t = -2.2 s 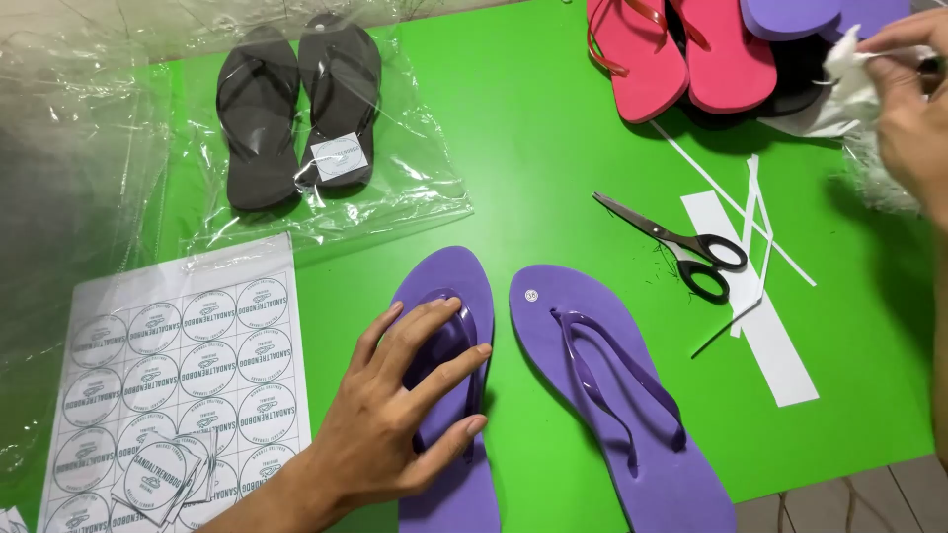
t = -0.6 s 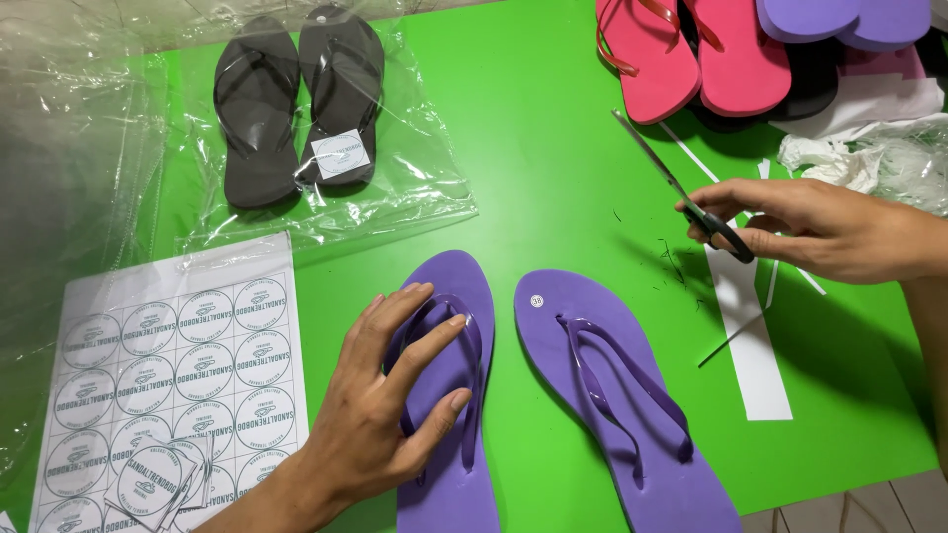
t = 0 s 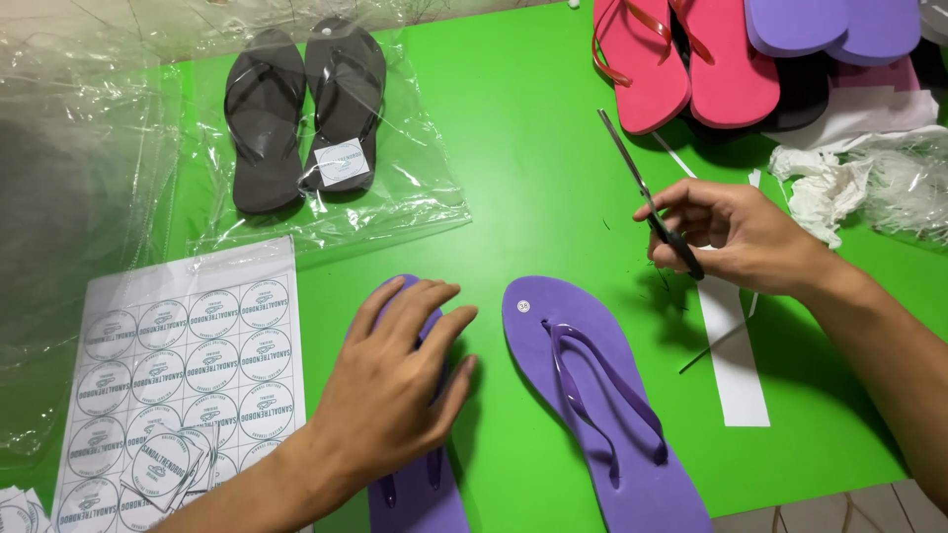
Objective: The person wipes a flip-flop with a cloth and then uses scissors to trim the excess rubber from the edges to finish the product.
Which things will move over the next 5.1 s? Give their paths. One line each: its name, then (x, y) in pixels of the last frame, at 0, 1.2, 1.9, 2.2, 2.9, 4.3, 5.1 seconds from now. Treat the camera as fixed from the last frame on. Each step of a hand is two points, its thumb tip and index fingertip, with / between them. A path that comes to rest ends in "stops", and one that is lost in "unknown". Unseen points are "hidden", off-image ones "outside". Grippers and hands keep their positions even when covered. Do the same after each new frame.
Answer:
black-handled scissors: (655, 216) (697, 246) (655, 244) (650, 254) (654, 232) (730, 191) (707, 237)
purple flip-flop with size sticker: (600, 412) (560, 340) (537, 348) (532, 347) (538, 340) (548, 249) (461, 275)
purple flip-flop: (413, 417) (399, 402) stops
left hand: (479, 364)/(472, 308) (522, 263)/(525, 218) (519, 282)/(519, 249) (514, 279)/(511, 245) (530, 272)/(535, 222) (544, 341)/(549, 318) (515, 312)/(529, 269)
right hand: (656, 262)/(637, 219) (657, 323)/(656, 265) (653, 355)/(640, 274) (647, 344)/(640, 282) (641, 334)/(641, 276) (637, 282)/(651, 271) (617, 325)/(649, 280)

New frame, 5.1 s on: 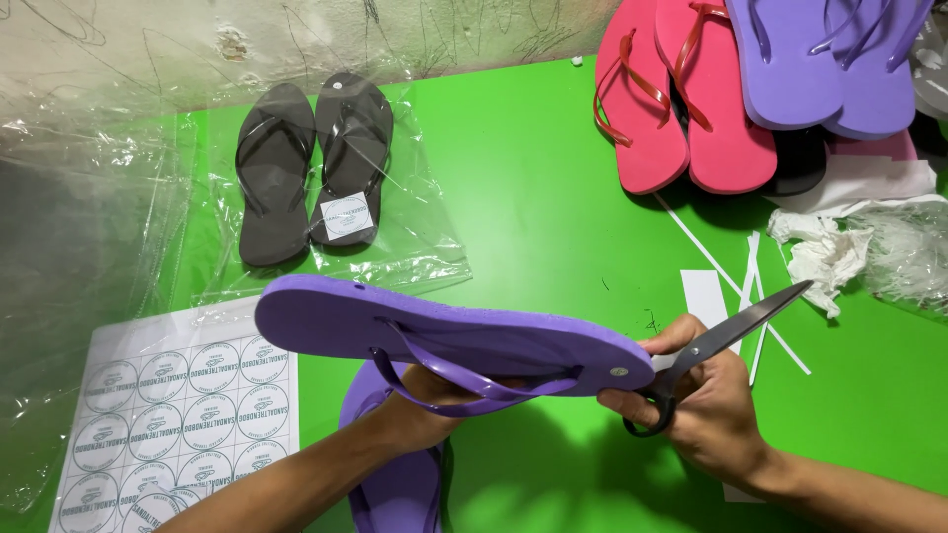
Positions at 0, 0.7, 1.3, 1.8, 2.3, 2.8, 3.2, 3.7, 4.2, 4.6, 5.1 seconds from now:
black-handled scissors: (690, 355) (671, 346) (677, 353) (671, 356) (676, 357) stops
purple flip-flop with size sticker: (456, 343) (411, 314) (403, 313) (404, 315) (404, 319) (406, 320) (407, 321) (408, 325) (411, 326) stops
left hand: (509, 385)/(523, 342) (458, 373)/(509, 354) (466, 377)/(500, 352) (462, 378)/(482, 332) (471, 376)/(476, 335) (471, 379)/(476, 331) (484, 374)/(496, 341) (480, 376)/(492, 349) (484, 370)/(498, 343) (485, 373)/(499, 341) (487, 371)/(499, 335)
right hand: (611, 401)/(643, 356) (661, 416)/(659, 327) (673, 415)/(674, 351) (677, 416)/(682, 354) (676, 411)/(704, 362) (681, 428)/(701, 365) (676, 429)/(701, 366) (672, 436)/(710, 373) (669, 442)/(689, 361) (667, 431)/(698, 370) (674, 444)/(701, 372)

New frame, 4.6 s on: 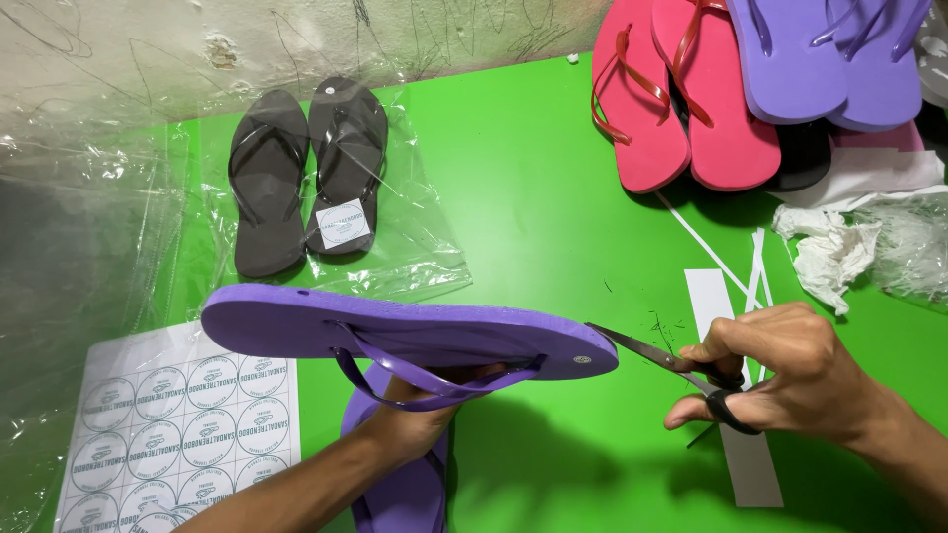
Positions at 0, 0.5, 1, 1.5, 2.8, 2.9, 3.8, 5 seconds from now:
purple flip-flop with size sticker: (412, 336) (415, 333) (415, 333) (417, 335) (430, 345) (436, 350) (455, 355) (459, 357)
left hand: (487, 381)/(500, 348) (489, 380)/(500, 342) (487, 386)/(498, 343) (495, 389)/(505, 341) (511, 404)/(523, 341) (518, 403)/(530, 340) (519, 427)/(531, 350) (522, 437)/(535, 342)
right hand: (675, 436)/(705, 373) (682, 450)/(708, 375) (668, 427)/(693, 356) (675, 442)/(699, 371) (683, 440)/(700, 365) (684, 455)/(703, 375) (683, 464)/(715, 380) (669, 437)/(682, 363)

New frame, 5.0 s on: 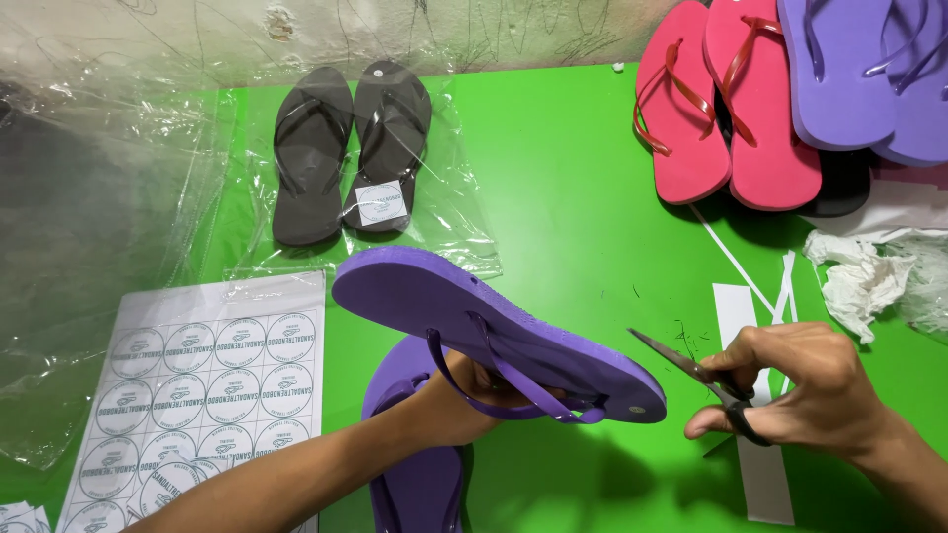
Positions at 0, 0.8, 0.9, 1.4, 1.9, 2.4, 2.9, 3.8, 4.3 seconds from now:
black-handled scissors: (707, 379) (699, 397) (695, 410) (716, 414) (708, 398) (692, 389) (694, 387) (680, 374) (676, 381)
purple flip-flop with size sticker: (499, 341) (513, 348) (519, 348) (547, 362) (553, 378) (551, 362) (560, 397) (539, 430) (546, 447)
left hand: (557, 424)/(574, 335) (553, 429)/(575, 330) (551, 435)/(576, 332) (494, 336)/(540, 324) (525, 371)/(547, 346) (521, 358)/(518, 328) (523, 370)/(528, 345) (540, 367)/(545, 355) (557, 382)/(562, 364)
right hand: (692, 443)/(711, 373) (656, 445)/(676, 391) (654, 438)/(678, 390) (676, 432)/(698, 373) (704, 483)/(698, 388) (700, 459)/(725, 389) (693, 439)/(698, 386) (659, 414)/(679, 361) (663, 429)/(681, 366)

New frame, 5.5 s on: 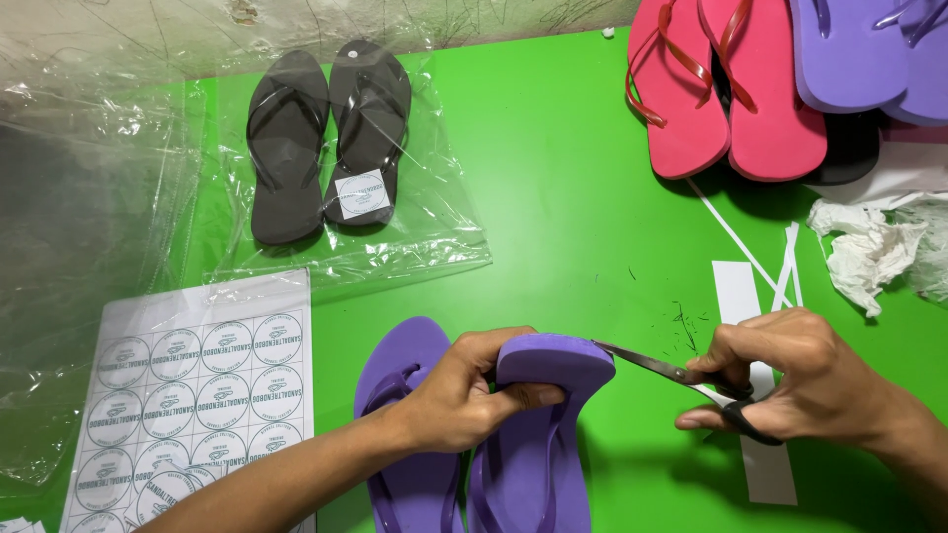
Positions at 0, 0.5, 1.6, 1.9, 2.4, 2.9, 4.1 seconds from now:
black-handled scissors: (686, 378) (689, 378) (692, 374) (694, 377) (696, 365) (659, 382) (663, 385)
left hand: (560, 396)/(571, 370) (560, 397)/(574, 368) (563, 400)/(581, 368) (564, 399)/(583, 363) (555, 396)/(571, 359) (545, 381)/(558, 351) (552, 395)/(567, 366)
right hand: (688, 434)/(720, 389) (692, 444)/(729, 388) (697, 437)/(728, 388) (702, 448)/(732, 392) (698, 440)/(706, 373) (646, 455)/(667, 384) (659, 463)/(682, 397)

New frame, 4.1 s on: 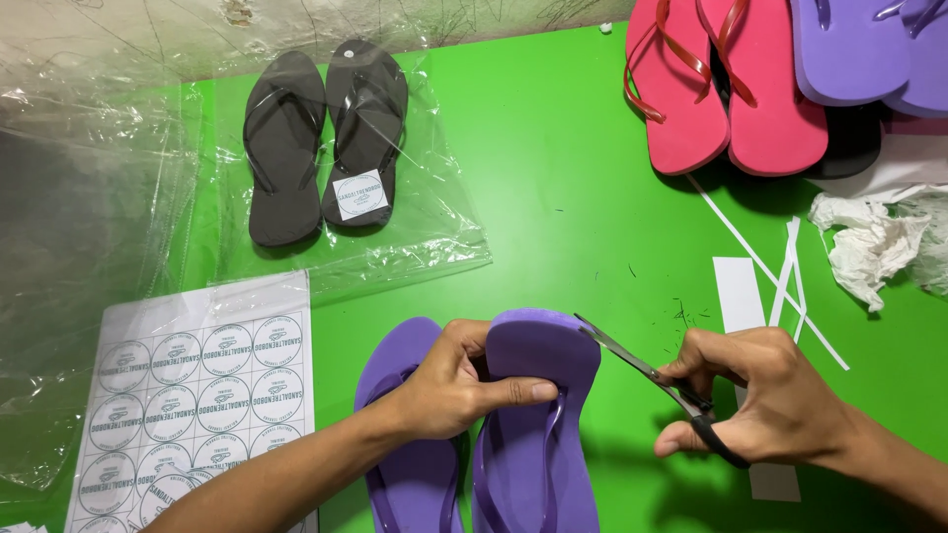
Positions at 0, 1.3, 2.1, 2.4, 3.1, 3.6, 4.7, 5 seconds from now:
black-handled scissors: (664, 382) (650, 379) (676, 367) (658, 395) (654, 396) (736, 313) (653, 410) (648, 411)
purple flip-flop with size sticker: (535, 441) (547, 386) (561, 390) (562, 392) (557, 392) (529, 377) (452, 322) (449, 325)
left hand: (551, 394)/(566, 365) (503, 325)/(511, 293) (507, 360)/(516, 331) (509, 359)/(516, 335) (515, 361)/(520, 341) (528, 388)/(535, 347) (562, 423)/(572, 420) (570, 421)/(575, 418)
right hand: (660, 461)/(682, 394) (633, 447)/(643, 390) (671, 410)/(670, 363) (664, 437)/(664, 399) (663, 439)/(666, 406) (699, 345)/(740, 312) (655, 439)/(698, 424) (650, 441)/(697, 423)

